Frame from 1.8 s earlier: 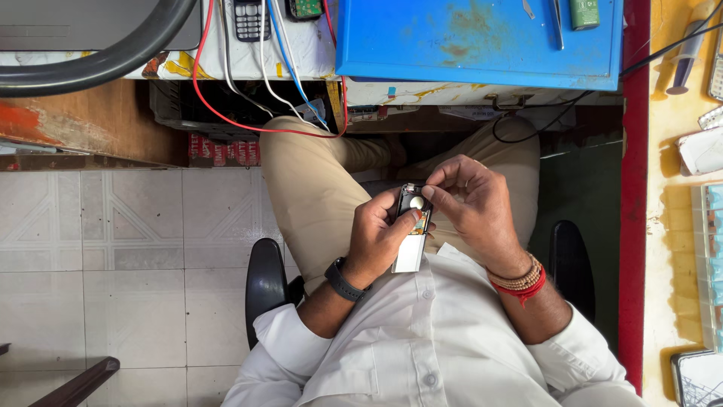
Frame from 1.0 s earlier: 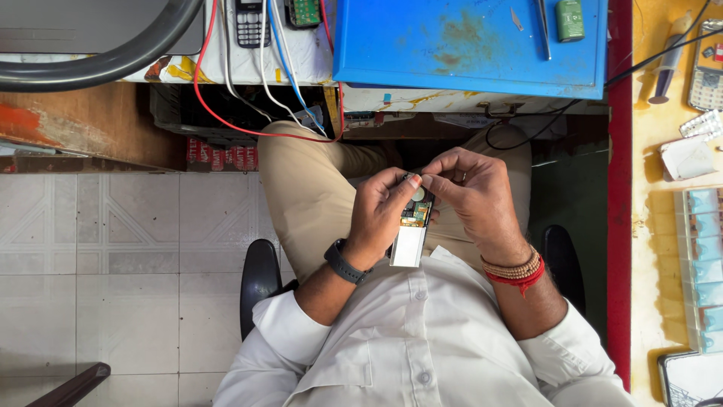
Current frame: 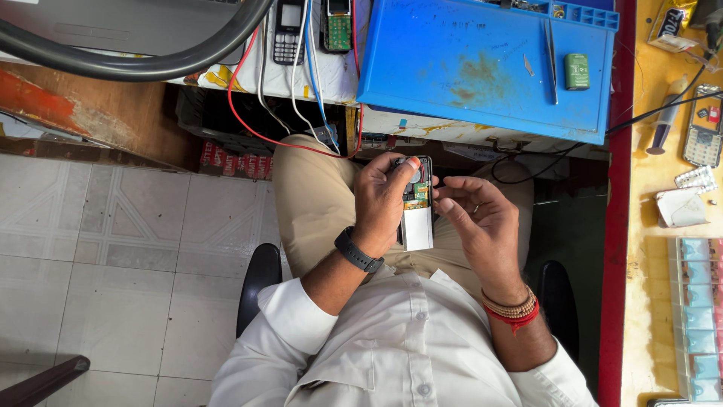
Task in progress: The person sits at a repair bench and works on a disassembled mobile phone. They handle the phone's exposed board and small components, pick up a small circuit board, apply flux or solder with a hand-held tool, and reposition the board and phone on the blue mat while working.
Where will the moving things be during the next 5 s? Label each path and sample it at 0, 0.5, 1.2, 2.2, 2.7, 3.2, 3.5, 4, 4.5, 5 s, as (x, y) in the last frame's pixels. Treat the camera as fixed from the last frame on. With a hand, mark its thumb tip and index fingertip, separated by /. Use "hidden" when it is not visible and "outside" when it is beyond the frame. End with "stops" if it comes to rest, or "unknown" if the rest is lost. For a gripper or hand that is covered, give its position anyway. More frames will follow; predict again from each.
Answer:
disassembled black phone with screen and exposed gold keypad contacts: (416, 200) (414, 195) (419, 206) (425, 205) (413, 197) (423, 213) (420, 216) (423, 221) (426, 207) (419, 193)
left hand: (412, 160)/(418, 168) (403, 153)/(414, 161) (407, 168)/(415, 183) (420, 166)/(428, 171) (399, 158)/(410, 159) (411, 176)/(421, 176) (408, 179)/(415, 180) (409, 185)/(418, 187) (416, 182)/(422, 166) (409, 170)/(411, 149)
right hand: (444, 202)/(446, 181) (436, 192)/(439, 176) (428, 177)/(431, 169) (447, 174)/(447, 166) (417, 245)/(415, 220) (429, 200)/(433, 183) (420, 208)/(425, 183) (421, 210)/(436, 173) (443, 191)/(453, 167) (428, 206)/(419, 205)

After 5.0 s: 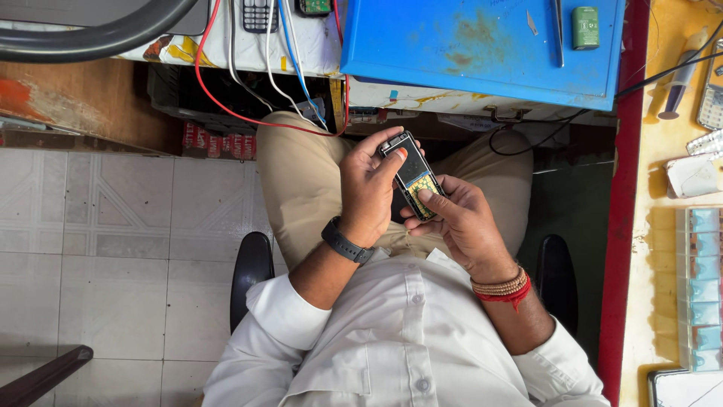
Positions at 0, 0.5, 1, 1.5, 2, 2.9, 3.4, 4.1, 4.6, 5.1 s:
disassembled black phone with screen and exposed gold keypad contacts: (413, 177) (405, 179) (432, 132) (438, 78) (434, 20) (412, 21) stops
small white keypad dome sheet: (706, 144) (706, 144) (706, 144) (706, 144) (706, 144) hidden hidden (445, 99) (442, 114) (445, 116)
left hand: (401, 152)/(404, 127) (404, 152)/(408, 128) (438, 93)/(444, 72) (479, 8)/outside outside outside outside (461, 6)/(461, 33) (461, 23)/(450, 37) (485, 22)/(484, 15)
right hand: (424, 191)/(414, 190) (432, 187)/(418, 191) (487, 133)/(461, 142) (525, 38)/(499, 59) outside outside outside outside (466, 58)/(473, 62) (489, 33)/(497, 30)

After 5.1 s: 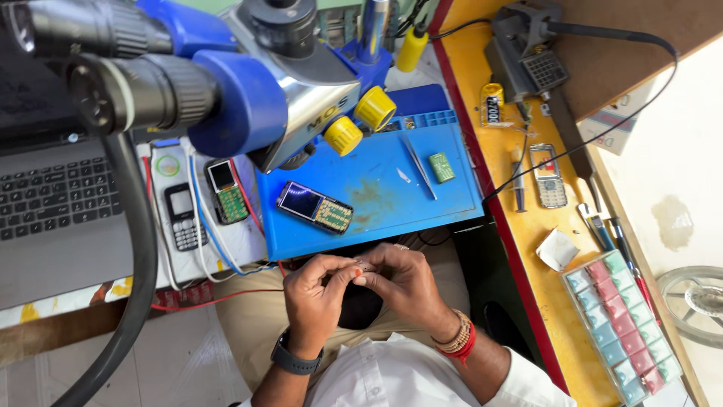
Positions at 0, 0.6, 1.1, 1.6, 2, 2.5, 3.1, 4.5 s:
small white keypad dome sheet: (364, 267) (391, 190) stops
yellow squeeze bottle with black nozzle: (411, 49) (411, 49) (411, 49) (411, 49) (411, 49) (411, 49) (411, 49) (425, 145)
left hand: (354, 266)/(352, 262) (352, 258)/(350, 254) (408, 275)/(394, 268) (362, 272)/(356, 259) (318, 315)/(316, 323) (306, 321)/(305, 330) (330, 304)/(325, 313) (390, 319)/(376, 285)
right hand: (358, 278)/(364, 269) (440, 206)/(432, 186) (477, 239)/(500, 241) (422, 339)/(415, 328) (532, 228)/(540, 233) (439, 201)/(453, 201) (535, 169)/(548, 177) (447, 195)/(472, 175)

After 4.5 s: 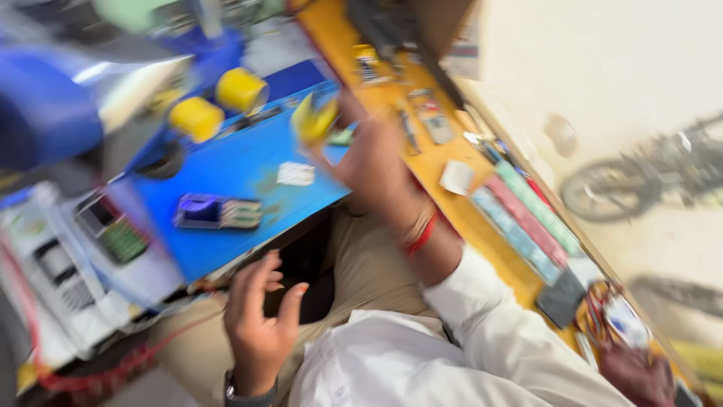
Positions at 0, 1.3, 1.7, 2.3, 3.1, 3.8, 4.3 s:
yellow squeeze bottle with black nozzle: (313, 120) (286, 285) (279, 272) (216, 272) (213, 252) stops
blue-handled brush: (491, 153) hidden hidden (298, 189) (295, 181) (301, 182) (305, 181)
left hand: (302, 282)/(274, 254) (313, 292)/(285, 268) (274, 294)/(245, 277) (187, 315)/(159, 290) (191, 282)/(174, 250) (203, 280)/(189, 245) (207, 286)/(193, 250)
right hand: (310, 144)/(325, 117) (501, 139)/(507, 133) (505, 154)/(501, 149) (283, 197)/(286, 180) (287, 177)/(294, 166) (300, 175)/(304, 168) (306, 177)/(311, 166)

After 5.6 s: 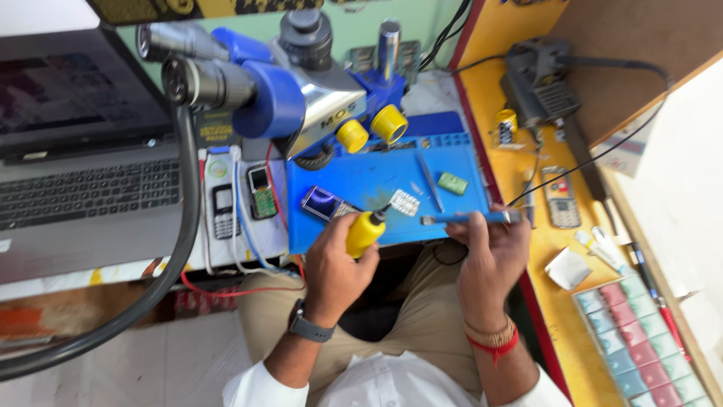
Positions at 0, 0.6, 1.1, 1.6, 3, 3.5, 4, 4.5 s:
yellow squeeze bottle with black nozzle: (365, 232) (450, 103) (444, 110) stops
blue-handled brush: (472, 218) (555, 264) (519, 256) (352, 227) (320, 213) stops
left hand: (372, 241)/(358, 213) (495, 105)/(479, 77) (478, 178)/(469, 158) (298, 249)/(294, 217) (294, 234)/(284, 208) (290, 232)/(279, 207) (288, 221)/(285, 192) (290, 221)/(285, 194)
right hand: (478, 216)/(493, 209) (562, 261)/(579, 257) (526, 256)/(532, 251) (351, 233)/(353, 224) (318, 225)/(315, 213) (314, 218)/(316, 207) (318, 205)/(325, 197) (319, 206)/(327, 200)

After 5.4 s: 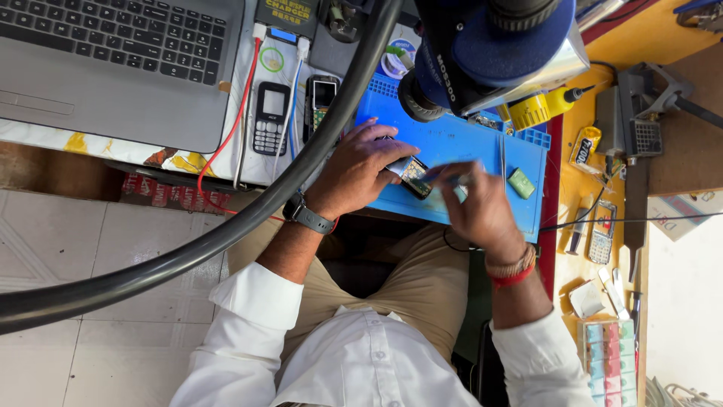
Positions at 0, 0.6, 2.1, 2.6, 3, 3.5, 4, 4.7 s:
disassembled black phone with screen and exposed gold keypad contacts: (403, 167) (401, 169) (410, 168) (413, 169) (410, 170) (417, 168) stops
blue-handled brush: (447, 177) (444, 163) (477, 195) (458, 192) (457, 185) (485, 178) (470, 182) (494, 178)
left hand: (398, 181)/(417, 151) (398, 182)/(415, 153) (401, 181)/(423, 146) (402, 181)/(427, 148) (403, 181)/(424, 148) (406, 179)/(427, 145) (413, 183)/(436, 149) (415, 184)/(436, 149)
right hand: (434, 182)/(446, 170) (431, 170)/(444, 152) (464, 186)/(482, 185) (446, 188)/(465, 185) (448, 179)/(464, 178) (468, 168)/(485, 167) (469, 174)/(488, 172) (482, 180)/(492, 174)

